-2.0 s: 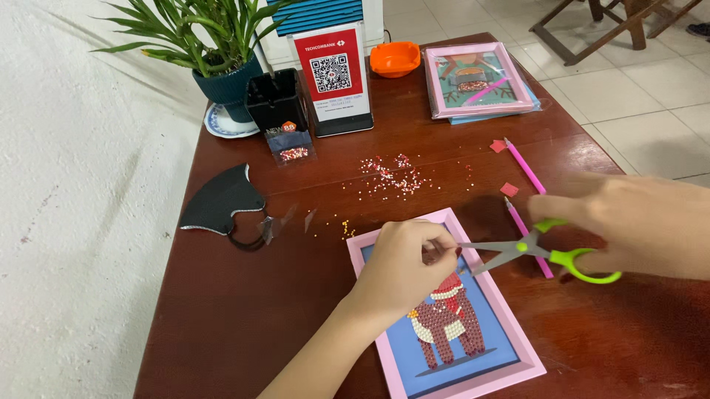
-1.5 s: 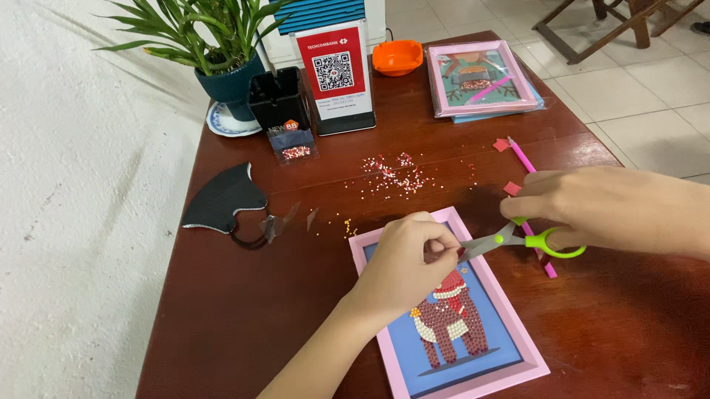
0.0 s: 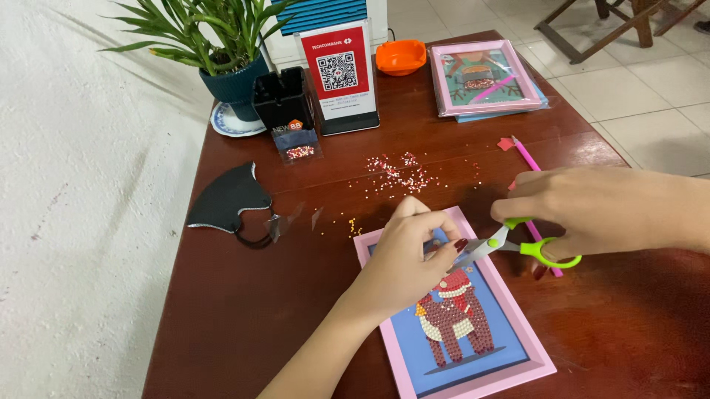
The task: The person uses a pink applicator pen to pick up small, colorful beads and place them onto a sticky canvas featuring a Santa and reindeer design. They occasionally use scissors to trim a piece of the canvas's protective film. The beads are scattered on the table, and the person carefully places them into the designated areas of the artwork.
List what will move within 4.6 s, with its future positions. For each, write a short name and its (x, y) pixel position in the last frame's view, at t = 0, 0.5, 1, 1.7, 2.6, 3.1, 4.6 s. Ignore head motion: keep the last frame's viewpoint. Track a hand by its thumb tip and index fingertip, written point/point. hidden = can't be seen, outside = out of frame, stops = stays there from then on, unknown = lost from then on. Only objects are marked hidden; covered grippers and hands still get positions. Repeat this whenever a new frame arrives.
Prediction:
green-handled scissors: (498, 242) (499, 242) (504, 248) (547, 143) (585, 156) (579, 152) (579, 152)
pink applicator pen: (537, 236) (537, 236) (537, 236) (537, 236) (537, 236) (536, 236) (394, 133)
left hand: (453, 248)/(457, 253) (455, 247)/(454, 253) (467, 251)/(465, 254) (419, 198)/(420, 197) (283, 239)/(301, 239) (280, 255)/(298, 264) (393, 289)/(376, 312)
right hand: (543, 251)/(524, 234) (536, 236)/(532, 234) (549, 260)/(534, 243) (597, 169)/(572, 126) (611, 178)/(609, 161) (525, 232)/(567, 253) (365, 146)/(382, 142)

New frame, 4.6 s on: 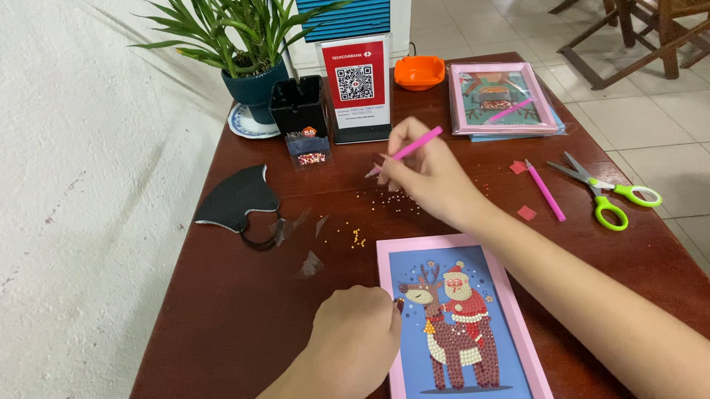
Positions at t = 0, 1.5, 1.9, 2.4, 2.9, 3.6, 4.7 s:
pink applicator pen: (407, 151) (358, 173) (367, 198) (386, 182) (533, 251) (522, 248) (512, 256)
pink-framed Santa and reindeer canvas: (457, 328) (442, 316) stops
left hand: (393, 307)/(374, 328) (381, 328)/(381, 330) (392, 312)/(382, 327) (383, 321)/(382, 326) (381, 326)/(381, 337) (446, 330)/(433, 315) (530, 397)/(558, 377)
right hand: (378, 161)/(394, 159) (346, 193)/(355, 198) (355, 212)/(363, 221) (363, 199)/(367, 207) (501, 271)/(495, 281) (493, 262)/(490, 274) (485, 271)/(483, 279)

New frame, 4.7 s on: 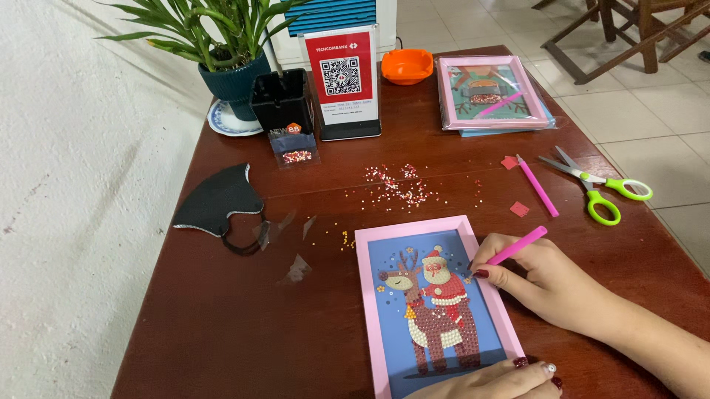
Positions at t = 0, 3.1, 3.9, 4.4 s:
pink applicator pen: (507, 253) (418, 193) (493, 242) (491, 245)
left hand: (529, 398)/(556, 375) outside/(552, 382) stops
right hand: (480, 269)/(477, 278) (397, 216)/(400, 222) (474, 260)/(475, 270) (471, 263)/(473, 274)

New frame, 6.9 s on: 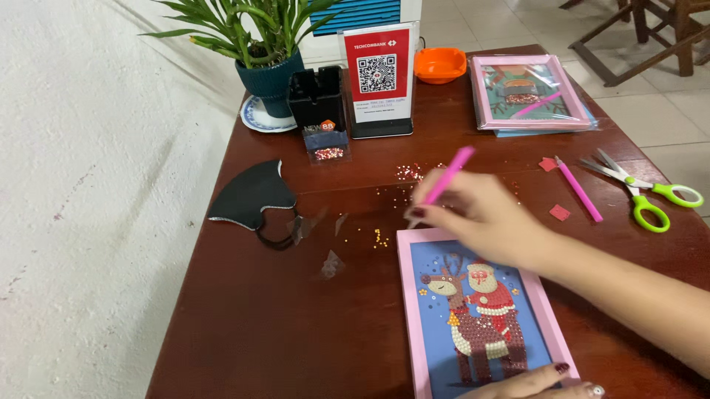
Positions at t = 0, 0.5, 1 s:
pink applicator pen: (442, 186) (581, 243) (561, 255)
right hand: (423, 213)/(415, 212) (557, 262)/(548, 268) (535, 275)/(528, 277)

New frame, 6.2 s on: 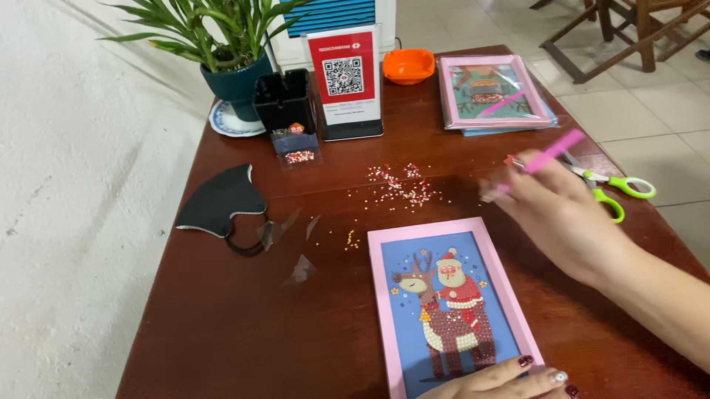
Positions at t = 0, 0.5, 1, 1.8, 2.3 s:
pink applicator pen: (538, 163) (357, 179) (351, 200) (537, 244) (528, 255)
right hand: (509, 176)/(510, 179) (344, 198)/(350, 202) (341, 218)/(348, 220) (506, 263)/(498, 269) (502, 273)/(497, 279)

